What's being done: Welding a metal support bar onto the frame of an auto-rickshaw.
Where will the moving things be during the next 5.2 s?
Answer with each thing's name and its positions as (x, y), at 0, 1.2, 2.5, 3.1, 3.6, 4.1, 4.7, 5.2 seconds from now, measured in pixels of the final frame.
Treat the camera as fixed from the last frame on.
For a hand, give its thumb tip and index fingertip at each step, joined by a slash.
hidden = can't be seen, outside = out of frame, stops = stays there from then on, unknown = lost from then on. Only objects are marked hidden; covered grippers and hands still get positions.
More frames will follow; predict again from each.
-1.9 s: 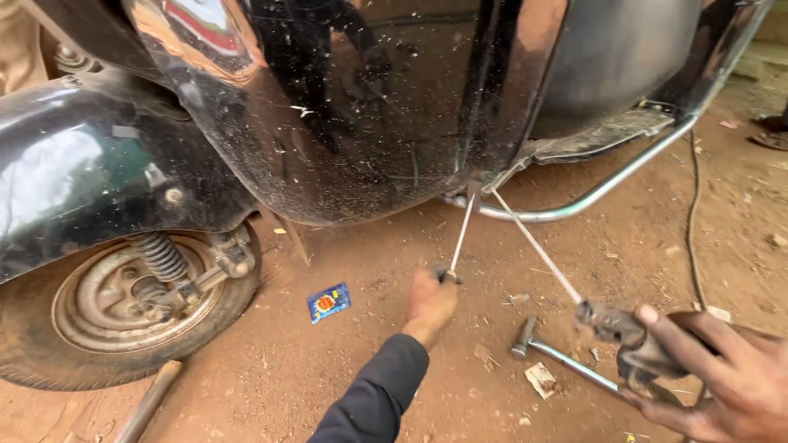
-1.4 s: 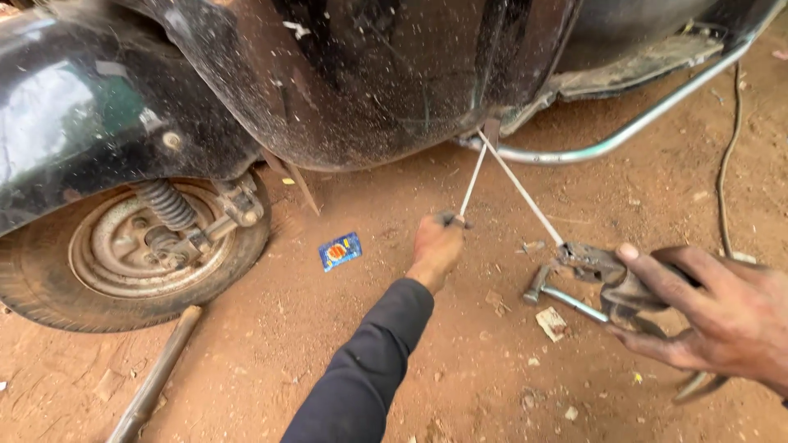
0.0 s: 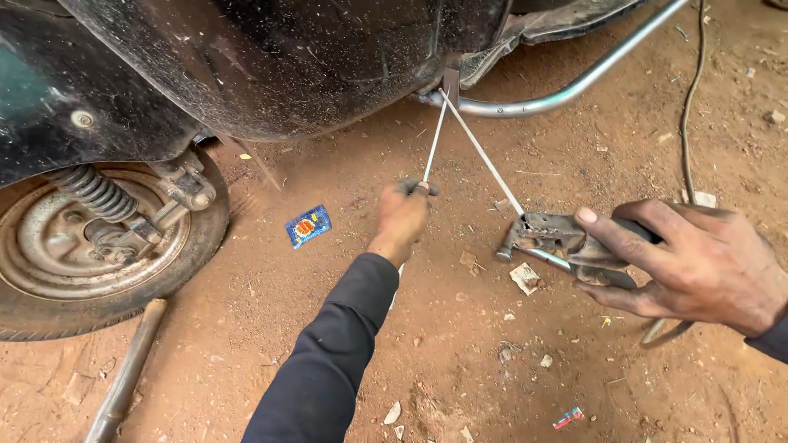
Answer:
right hand: (602, 296)/(574, 208) (604, 301)/(575, 217) (597, 279)/(593, 205) (595, 282)/(575, 210) (595, 278)/(578, 205) (600, 285)/(586, 219) (598, 281)/(584, 206) (597, 283)/(590, 210)

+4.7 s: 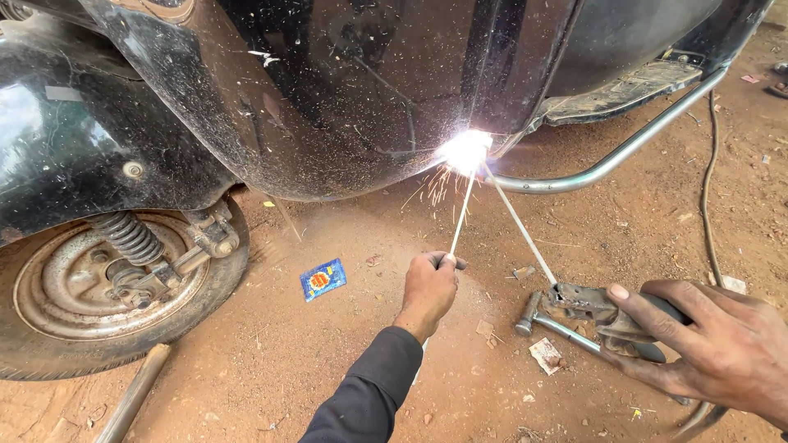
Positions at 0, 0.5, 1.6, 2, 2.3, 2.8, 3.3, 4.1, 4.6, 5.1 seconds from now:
welding electrode holder with electrode: (612, 316) (610, 320) (609, 326) (612, 315) (607, 312) (613, 319) (608, 311) (610, 314) (618, 328) (661, 297)
right hand: (626, 364)/(609, 286) (624, 366)/(616, 290) (624, 369)/(618, 295) (626, 367)/(618, 286) (625, 366)/(609, 284) (622, 364)/(615, 288) (623, 362)/(607, 282) (623, 359)/(615, 286) (629, 365)/(625, 296) (646, 353)/(673, 264)

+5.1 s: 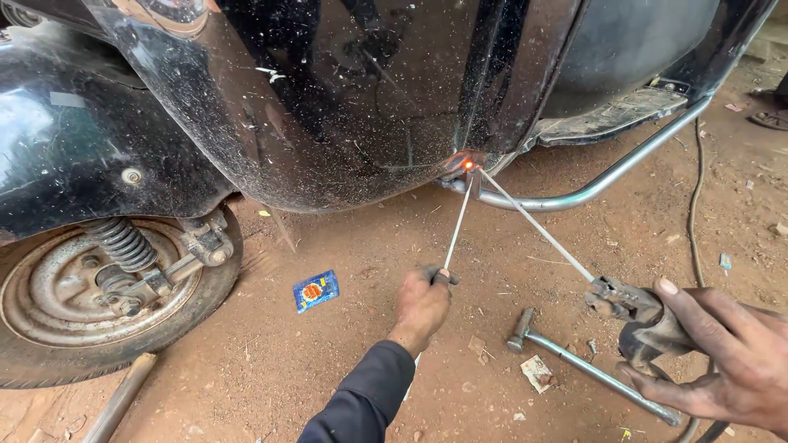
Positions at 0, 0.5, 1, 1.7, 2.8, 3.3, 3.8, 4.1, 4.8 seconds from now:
welding electrode holder with electrode: (648, 315) (640, 303) (631, 327) (621, 311) (619, 316) (625, 323) (618, 314) (624, 322) (619, 313)
right hand: (634, 370)/(658, 283) (623, 358)/(653, 268) (628, 377)/(645, 291) (623, 363)/(634, 282) (620, 371)/(624, 282) (624, 381)/(635, 295) (623, 374)/(625, 281) (622, 371)/(629, 291) (622, 371)/(627, 282)

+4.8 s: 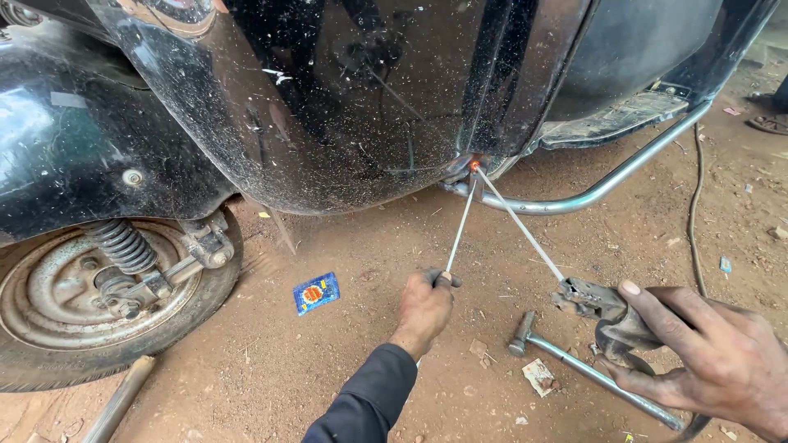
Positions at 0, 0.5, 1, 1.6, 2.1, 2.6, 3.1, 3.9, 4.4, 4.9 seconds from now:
welding electrode holder with electrode: (618, 314) (624, 332) (620, 313) (627, 328) (624, 317) (621, 311) (621, 319) (616, 324) (620, 314) (624, 327)
right hand: (621, 372)/(626, 283) (623, 384)/(629, 296) (624, 371)/(630, 286) (621, 378)/(631, 294) (628, 374)/(634, 290) (625, 369)/(626, 278) (623, 376)/(628, 290) (625, 381)/(628, 296) (627, 374)/(627, 283) (628, 381)/(631, 299)

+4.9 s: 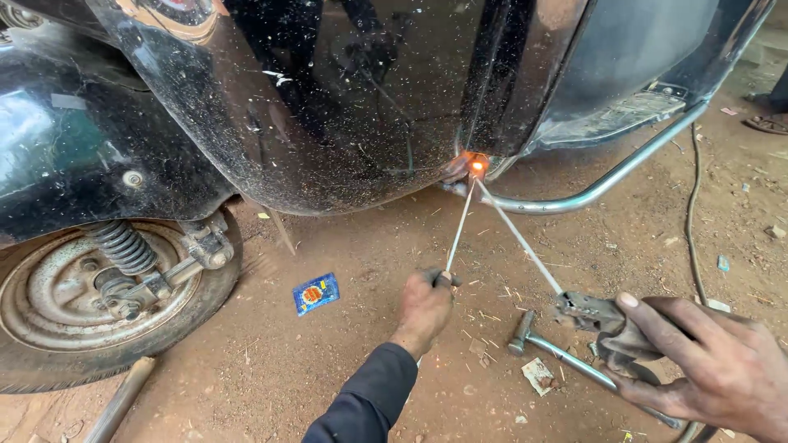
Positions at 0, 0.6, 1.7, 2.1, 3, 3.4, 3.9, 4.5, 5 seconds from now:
welding electrode holder with electrode: (618, 326) (613, 312) (608, 308) (618, 315) (620, 324) (618, 317) (620, 326) (610, 311) (607, 323)
right hand: (623, 380)/(625, 298) (617, 371)/(619, 281) (614, 365)/(616, 278) (623, 370)/(624, 286) (621, 373)/(625, 291) (625, 374)/(624, 287) (622, 375)/(623, 290) (619, 371)/(615, 283) (617, 376)/(617, 293)

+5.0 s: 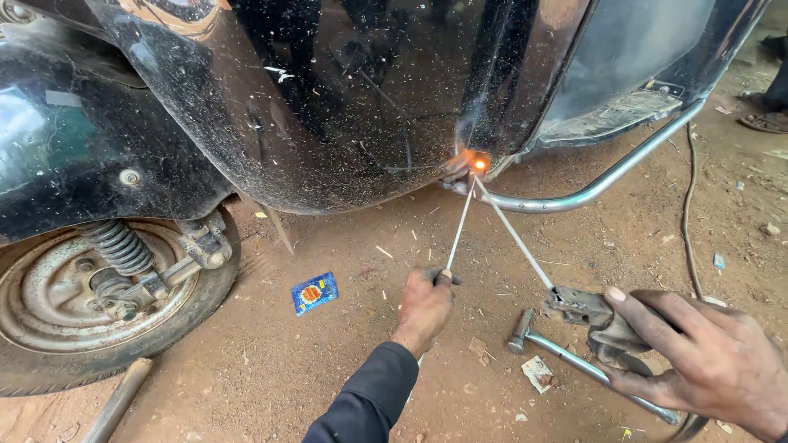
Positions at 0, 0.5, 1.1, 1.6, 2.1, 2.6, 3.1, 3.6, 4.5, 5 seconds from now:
welding electrode holder with electrode: (607, 320) (616, 311) (610, 320) (604, 303) (608, 331) (663, 366) (649, 377) (625, 389) (600, 360) (595, 359)
thin welding filler rod: (451, 260) (451, 259) (452, 260) (453, 259) (450, 260) (435, 264) (431, 269) (447, 264) (454, 267) (454, 266)
left hand: (447, 275)/(459, 286) (447, 275)/(459, 285) (448, 272)/(459, 284) (449, 276)/(461, 285) (447, 273)/(457, 284) (430, 276)/(442, 287) (425, 281)/(430, 286) (442, 278)/(446, 280) (449, 283)/(453, 288) (448, 281)/(457, 290)
right hand: (617, 372)/(617, 290) (623, 366)/(621, 281) (620, 376)/(616, 290) (613, 361)/(609, 272) (616, 378)/(616, 295) (675, 419)/(672, 332) (651, 433)/(653, 350) (605, 392)/(643, 365) (570, 388)/(620, 337) (564, 385)/(614, 339)

